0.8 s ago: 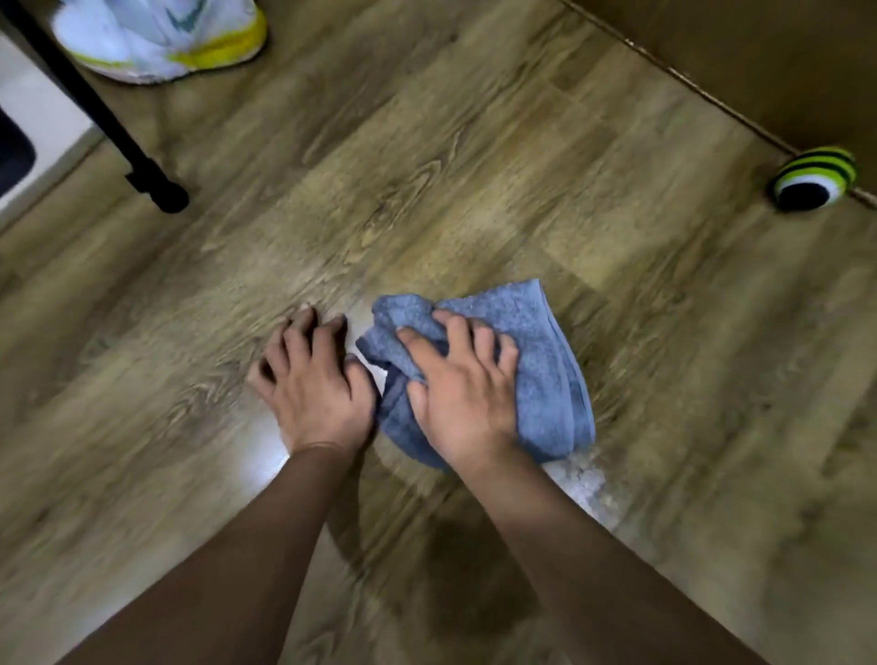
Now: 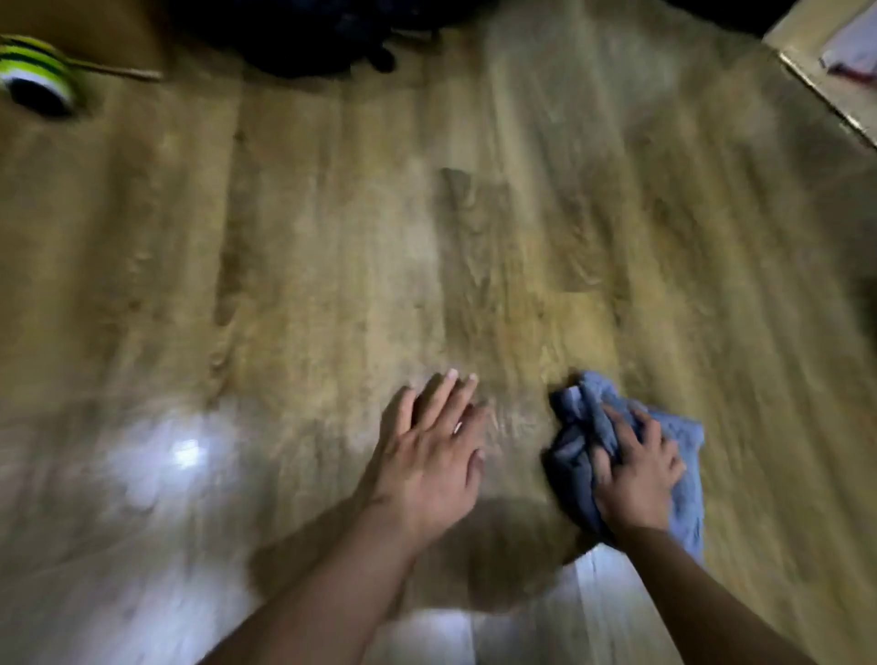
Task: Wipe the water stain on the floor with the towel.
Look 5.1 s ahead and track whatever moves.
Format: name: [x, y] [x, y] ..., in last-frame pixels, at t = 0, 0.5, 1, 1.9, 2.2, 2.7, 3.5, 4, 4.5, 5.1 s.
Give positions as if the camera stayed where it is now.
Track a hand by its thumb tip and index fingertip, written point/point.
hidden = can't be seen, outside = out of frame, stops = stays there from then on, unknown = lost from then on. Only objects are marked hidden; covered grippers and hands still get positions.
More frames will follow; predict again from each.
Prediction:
blue-gray towel: [630, 466] [725, 385] [760, 331] [820, 585] outside [816, 582] [798, 524] [800, 477] [761, 407] [707, 530]
left hand: [479, 454]/[483, 405] [658, 369]/[648, 327] [664, 355]/[648, 314] [761, 477]/[754, 408] [759, 481]/[754, 406] [757, 483]/[758, 414] [732, 423]/[696, 325] [718, 415]/[680, 323] [611, 319]/[593, 290] [665, 331]/[648, 339]
right hand: [594, 446]/[606, 409] [705, 357]/[710, 338] [738, 300]/[744, 284] [793, 541]/[803, 516] [857, 504]/[868, 493] [771, 536]/[793, 515] [762, 470]/[778, 451] [755, 432]/[775, 412] [733, 358]/[744, 350] [690, 471]/[680, 456]

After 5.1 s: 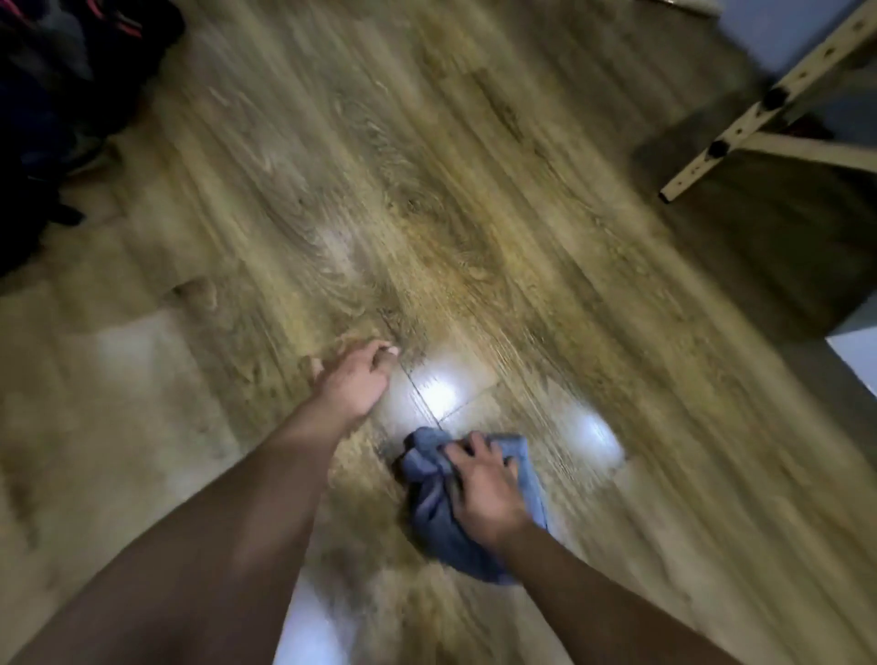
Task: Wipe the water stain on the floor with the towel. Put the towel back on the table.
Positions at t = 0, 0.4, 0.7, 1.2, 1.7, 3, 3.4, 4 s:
blue-gray towel: [473, 503] [630, 381] [769, 235] hidden hidden hidden hidden hidden
left hand: [398, 356]/[401, 359] [702, 369]/[657, 341] [828, 127]/[797, 133] unknown
right hand: [450, 463]/[448, 449] [638, 283]/[654, 279] outside/[852, 128] unknown

